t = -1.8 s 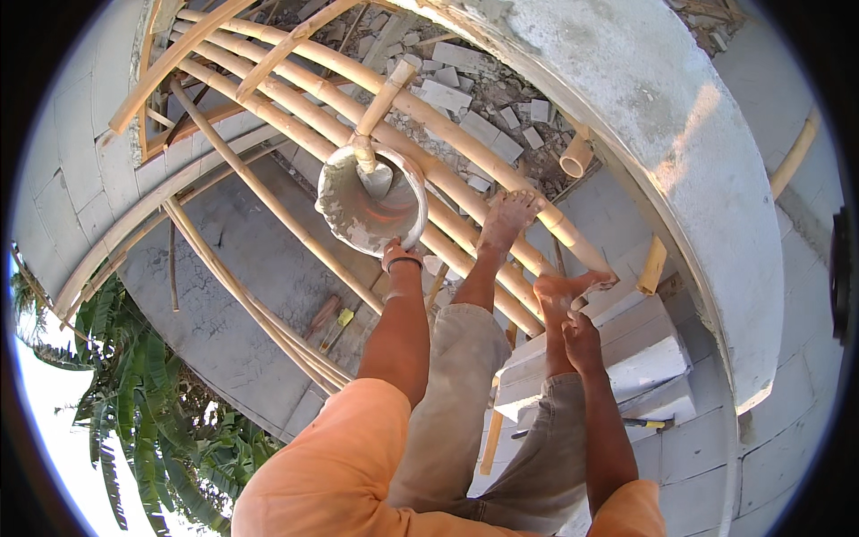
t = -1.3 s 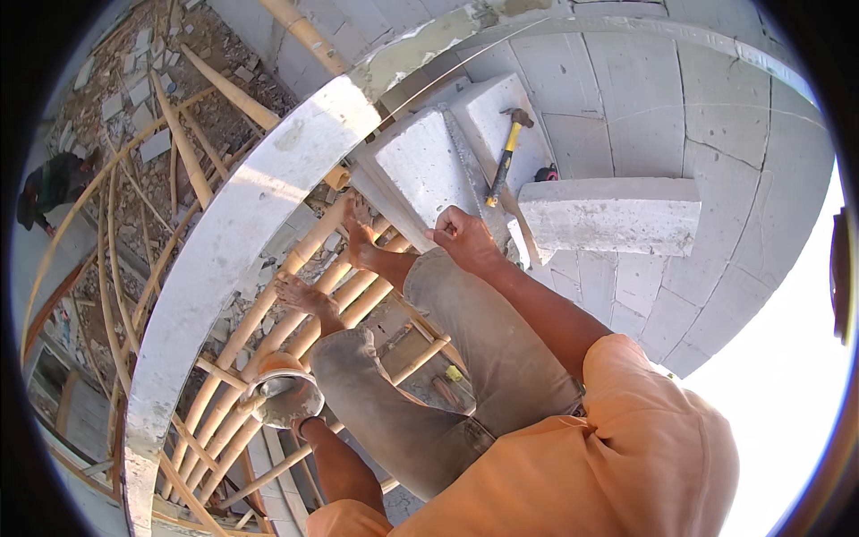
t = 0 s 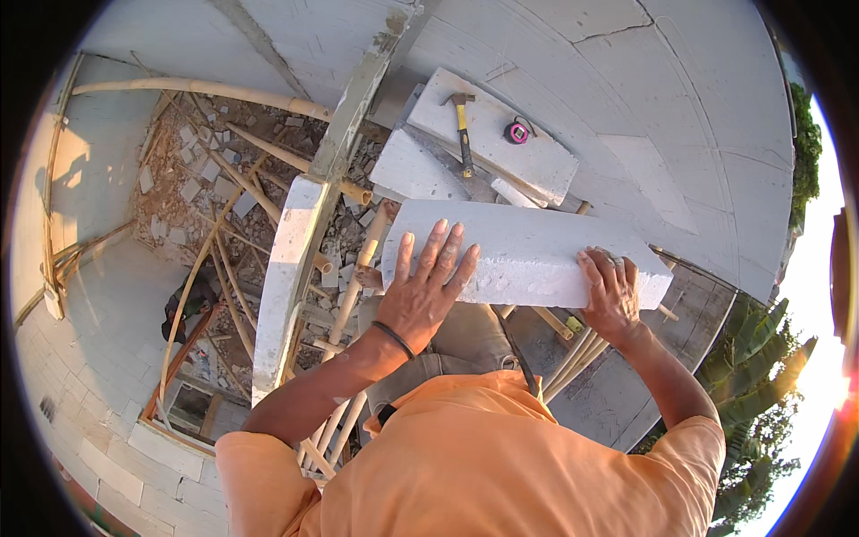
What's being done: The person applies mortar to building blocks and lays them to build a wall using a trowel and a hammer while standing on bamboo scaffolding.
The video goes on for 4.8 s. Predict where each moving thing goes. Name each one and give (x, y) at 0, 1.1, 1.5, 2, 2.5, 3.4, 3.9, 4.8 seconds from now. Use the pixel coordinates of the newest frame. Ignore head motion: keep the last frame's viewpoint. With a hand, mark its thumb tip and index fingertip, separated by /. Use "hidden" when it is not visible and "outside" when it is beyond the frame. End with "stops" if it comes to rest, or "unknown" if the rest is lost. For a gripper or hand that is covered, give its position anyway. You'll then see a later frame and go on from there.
long white concrete block: (523, 255) (285, 78) (319, 57) (345, 60) (357, 70) (354, 93) (364, 86) (366, 89)
left hand: (445, 296)/(471, 247) (248, 167)/(205, 132) (296, 132)/(251, 105) (328, 134)/(286, 112) (339, 136)/(306, 114) (347, 145)/(314, 128) (355, 140)/(321, 118) (348, 131)/(319, 115)
right hand: (589, 288)/(587, 248) (335, 17)/(268, 25) (371, 3)/(303, 6) (384, 17)/(331, 21) (393, 36)/(345, 35) (386, 56)/(354, 55) (389, 50)/(353, 53) (399, 46)/(357, 51)

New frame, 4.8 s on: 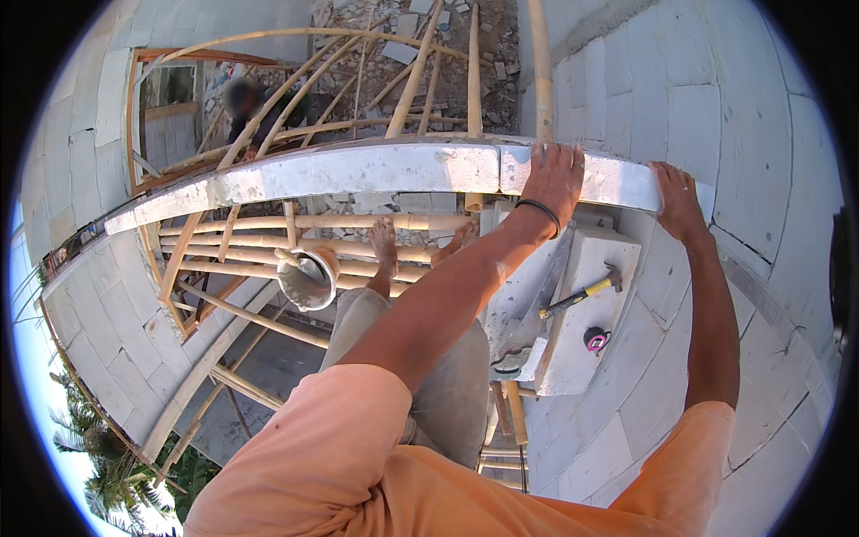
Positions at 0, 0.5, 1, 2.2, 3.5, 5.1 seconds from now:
long white concrete block: (611, 181) (613, 181) (615, 181) (612, 183) (576, 173) (601, 184)
left hand: (566, 186)/(577, 146) (565, 187)/(576, 147) (571, 191)/(577, 150) (568, 193)/(575, 145) (517, 170)/(510, 154) (521, 180)/(517, 146)
right hand: (668, 209)/(654, 164) (667, 208)/(652, 163) (643, 211)/(652, 163) (641, 148)/(654, 141) (551, 203)/(546, 193) (631, 240)/(604, 230)

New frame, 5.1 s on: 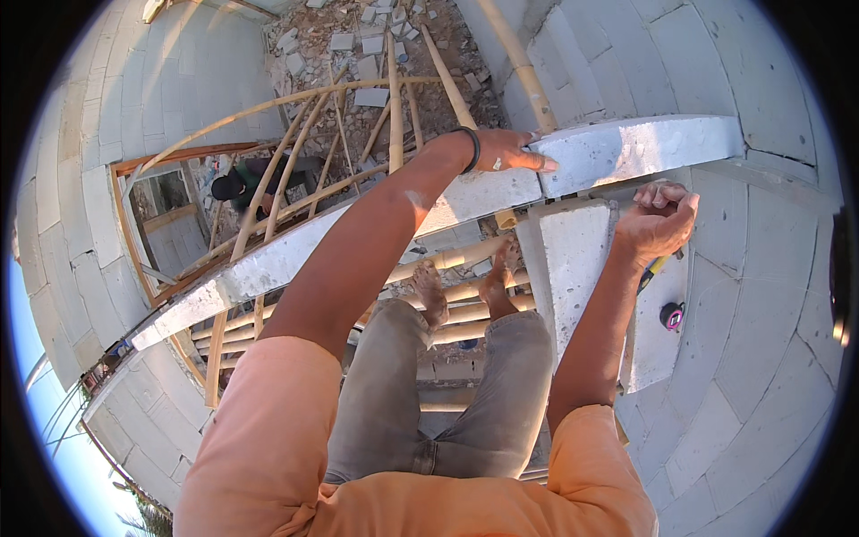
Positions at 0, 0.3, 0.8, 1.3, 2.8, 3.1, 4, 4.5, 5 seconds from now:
long white concrete block: (638, 148) (657, 143) (656, 146) (646, 141) stops
left hand: (560, 173)/(535, 139) (557, 171)/(537, 134) (560, 173)/(533, 137) (566, 201)/(519, 130) (428, 207)/(407, 183) (423, 207)/(403, 183) (409, 212)/(396, 184) (463, 189)/(440, 170) (543, 161)/(527, 133)
right hand: (698, 198)/(667, 197) (640, 116)/(623, 150) (637, 122)/(619, 155) (618, 85)/(613, 119) (466, 96)/(476, 108) (454, 93)/(465, 104) (623, 98)/(611, 138) (631, 133)/(608, 156) (634, 285)/(644, 293)

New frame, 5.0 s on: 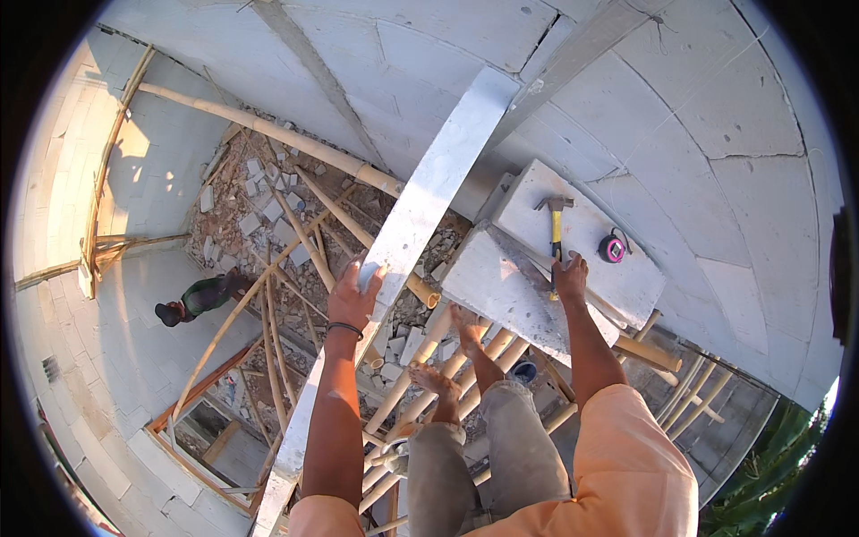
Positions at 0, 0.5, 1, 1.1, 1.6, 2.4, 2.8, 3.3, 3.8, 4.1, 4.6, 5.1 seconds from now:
yellow-handled claw hammer: (557, 242) (537, 212) (514, 186) (506, 187) (485, 232) (446, 231) (365, 251) (358, 281) (324, 325) (323, 323) (322, 322) (329, 270)
left hand: (381, 274)/(362, 260) (389, 279)/(368, 263) (397, 270)/(374, 253) (394, 272)/(371, 252) (397, 270)/(376, 252) (394, 286)/(361, 288) (387, 286)/(338, 311) (343, 343)/(305, 358) unknown
right hand: (558, 260)/(574, 256) (522, 229)/(519, 231) (499, 211)/(512, 219) (495, 216)/(508, 220) (471, 260)/(485, 255) (441, 270)/(459, 266) (366, 271)/(387, 261) (357, 306)/(373, 303) (320, 348)/(337, 340) (321, 347)/(335, 338) (322, 350)/(337, 344) (329, 307)/(353, 300)

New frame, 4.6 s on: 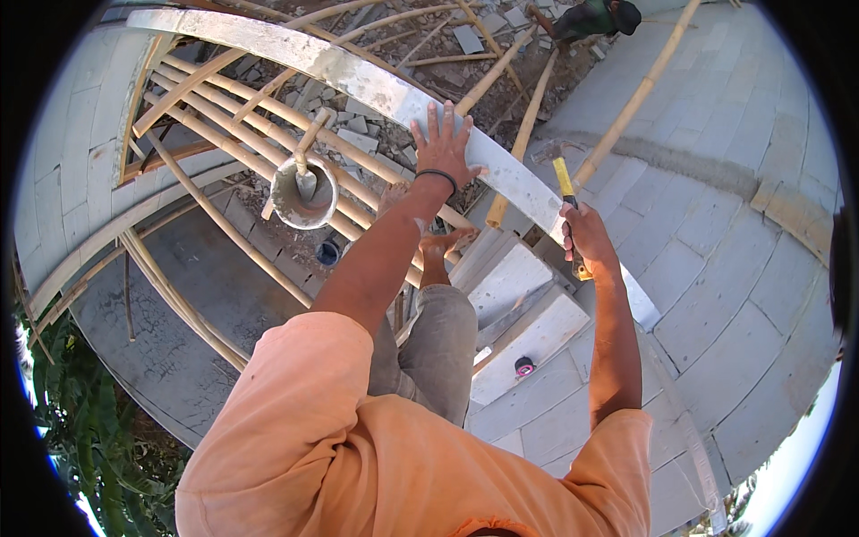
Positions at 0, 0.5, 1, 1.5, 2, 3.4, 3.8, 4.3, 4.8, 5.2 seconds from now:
yellow-handled claw hammer: (568, 193) (612, 223) (576, 291) (555, 276) (562, 286) (406, 85) (410, 83) (378, 40) (384, 38) (399, 68)
left hand: (483, 169)/(469, 116) (478, 168)/(465, 116) (471, 168)/(461, 116) (466, 164)/(454, 112) (481, 169)/(464, 116) (489, 170)/(476, 126) (425, 152)/(417, 136) (312, 54)/(316, 60) stops
right hand: (565, 207)/(563, 218) (605, 237)/(599, 249) (560, 294)/(556, 299) (537, 281)/(541, 289) (544, 287)/(539, 298) (420, 99)/(437, 93) (424, 97)/(443, 93) (378, 44)/(378, 59) (380, 46)/(381, 62) (393, 87)/(408, 86)

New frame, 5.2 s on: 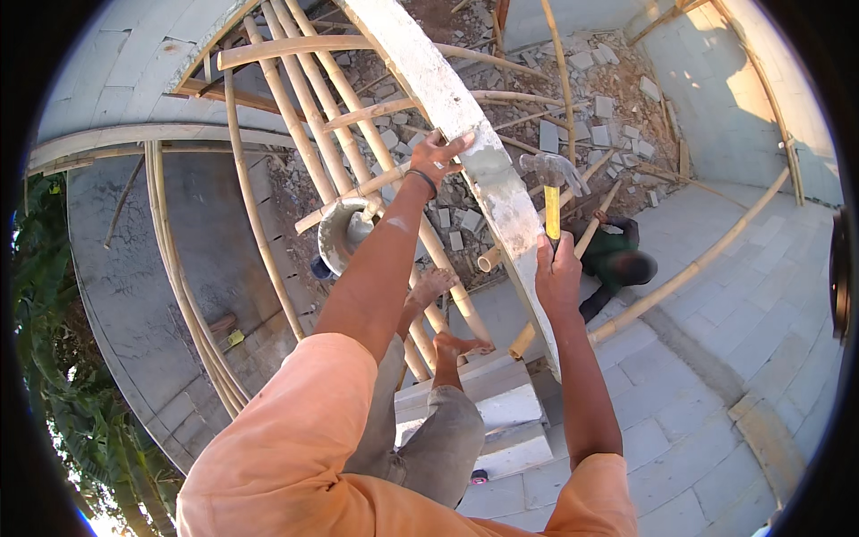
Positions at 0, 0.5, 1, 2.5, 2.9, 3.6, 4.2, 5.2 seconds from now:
yellow-handled claw hammer: (553, 222) (532, 238) (526, 245) (581, 476) (578, 472) (568, 455) (562, 452) (558, 432)
left hand: (472, 135)/(463, 136) (473, 135)/(464, 134) (469, 136)/(463, 134) (579, 417)/(598, 404) (578, 417)/(600, 405) (578, 423)/(600, 409) (585, 418)/(599, 389) (586, 410)/(587, 377)
right hand: (540, 241)/(548, 243) (531, 263)/(545, 260) (524, 272)/(537, 274) (577, 471)/(571, 471) (576, 468)/(567, 468) (561, 455)/(554, 457) (553, 453)/(544, 452) (548, 432)/(543, 433)

